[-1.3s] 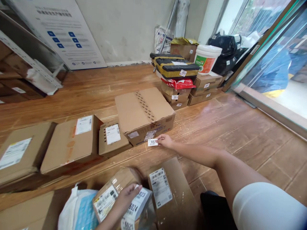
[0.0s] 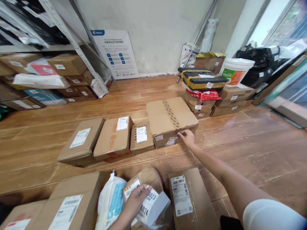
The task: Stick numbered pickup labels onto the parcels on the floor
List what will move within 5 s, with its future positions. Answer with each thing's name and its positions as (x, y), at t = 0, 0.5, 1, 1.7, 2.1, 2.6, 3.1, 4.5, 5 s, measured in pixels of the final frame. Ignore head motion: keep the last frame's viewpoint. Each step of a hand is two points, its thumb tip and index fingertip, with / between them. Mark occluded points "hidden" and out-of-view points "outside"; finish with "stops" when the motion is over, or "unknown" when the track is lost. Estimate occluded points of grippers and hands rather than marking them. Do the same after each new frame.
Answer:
strip of numbered labels: (150, 206) (148, 193) (143, 191) (137, 207) (133, 201) (132, 204) (124, 200) (117, 213) (107, 210)
pickup label 6023: hidden hidden (142, 174) (145, 151) (142, 151) (146, 150) hidden hidden hidden
left hand: (152, 187)/(150, 195) (141, 172)/(145, 174) (139, 172)/(140, 180) (136, 189)/(138, 190) (130, 188)/(132, 189) (129, 190)/(131, 191) (111, 184)/(117, 183) (112, 189)/(116, 189) (87, 188)/(101, 189)
right hand: (180, 132)/(183, 133) (145, 176)/(146, 171) (144, 174)/(148, 170) (144, 150)/(144, 151) (141, 151)/(146, 153) (148, 149)/(152, 149) (132, 158)/(134, 160) (120, 157)/(124, 156) (94, 183)/(98, 183)

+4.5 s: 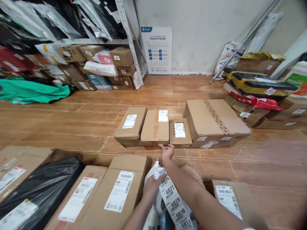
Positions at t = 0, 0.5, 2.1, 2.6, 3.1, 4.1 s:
strip of numbered labels: (172, 198) (166, 192) (162, 200) (161, 198) (162, 200) (163, 203)
pickup label 6025: hidden (153, 166) (129, 143) hidden hidden (129, 142)
left hand: (167, 174)/(166, 175) (150, 166)/(156, 170) (130, 138)/(129, 139) (128, 143)/(125, 145) (135, 142)/(133, 144) (132, 146)/(129, 146)
right hand: (163, 145)/(166, 146) (153, 163)/(153, 164) (163, 191)/(169, 198) stops

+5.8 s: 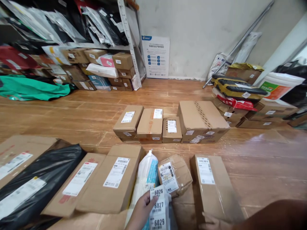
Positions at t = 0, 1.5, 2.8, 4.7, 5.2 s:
strip of numbered labels: (158, 208) (195, 205) (191, 208) (189, 209) outside
pickup label 6026: hidden hidden (192, 201) (192, 194) (216, 210)
left hand: (159, 196)/(160, 196) (195, 204)/(192, 209) (188, 197)/(189, 201) (193, 193)/(188, 201) outside

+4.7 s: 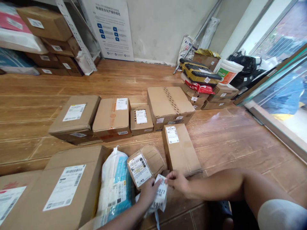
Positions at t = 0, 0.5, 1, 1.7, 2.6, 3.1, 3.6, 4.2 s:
strip of numbered labels: (159, 194) (163, 218) (160, 214) (152, 199) (161, 225) (154, 207) (146, 189) outside
pickup label 6026: (162, 180) (185, 183) hidden hidden hidden hidden hidden hidden
left hand: (163, 179)/(159, 187) outside/(161, 227) (166, 200)/(164, 210) (148, 186)/(152, 188) outside unknown
right hand: (163, 180)/(167, 180) (186, 181)/(187, 183) (174, 187)/(172, 191) (154, 184)/(154, 182) (160, 184)/(157, 183) unknown

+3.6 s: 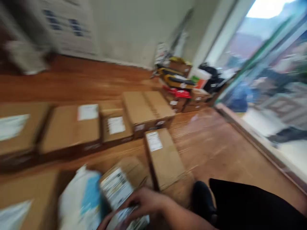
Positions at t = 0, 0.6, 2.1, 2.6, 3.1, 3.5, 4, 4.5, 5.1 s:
strip of numbered labels: (122, 219) outside hidden hidden hidden hidden hidden hidden hidden
left hand: (129, 212)/(128, 207) outside unknown
right hand: (124, 224)/(124, 213) outside outside outside unknown

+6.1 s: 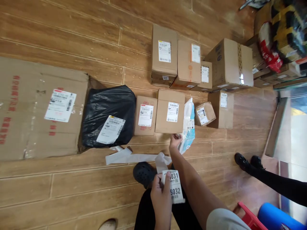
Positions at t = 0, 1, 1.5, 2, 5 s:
strip of numbered labels: (173, 186) (136, 185) (139, 193) hidden outside
pickup label 6031: hidden (129, 172) (142, 142) hidden hidden
left hand: (168, 175)/(168, 180) (134, 179)/(135, 181) (137, 196)/(143, 202) unknown
right hand: (172, 131)/(170, 133) (129, 169)/(131, 167) (142, 144)/(140, 152) (122, 150)/(121, 156) outside

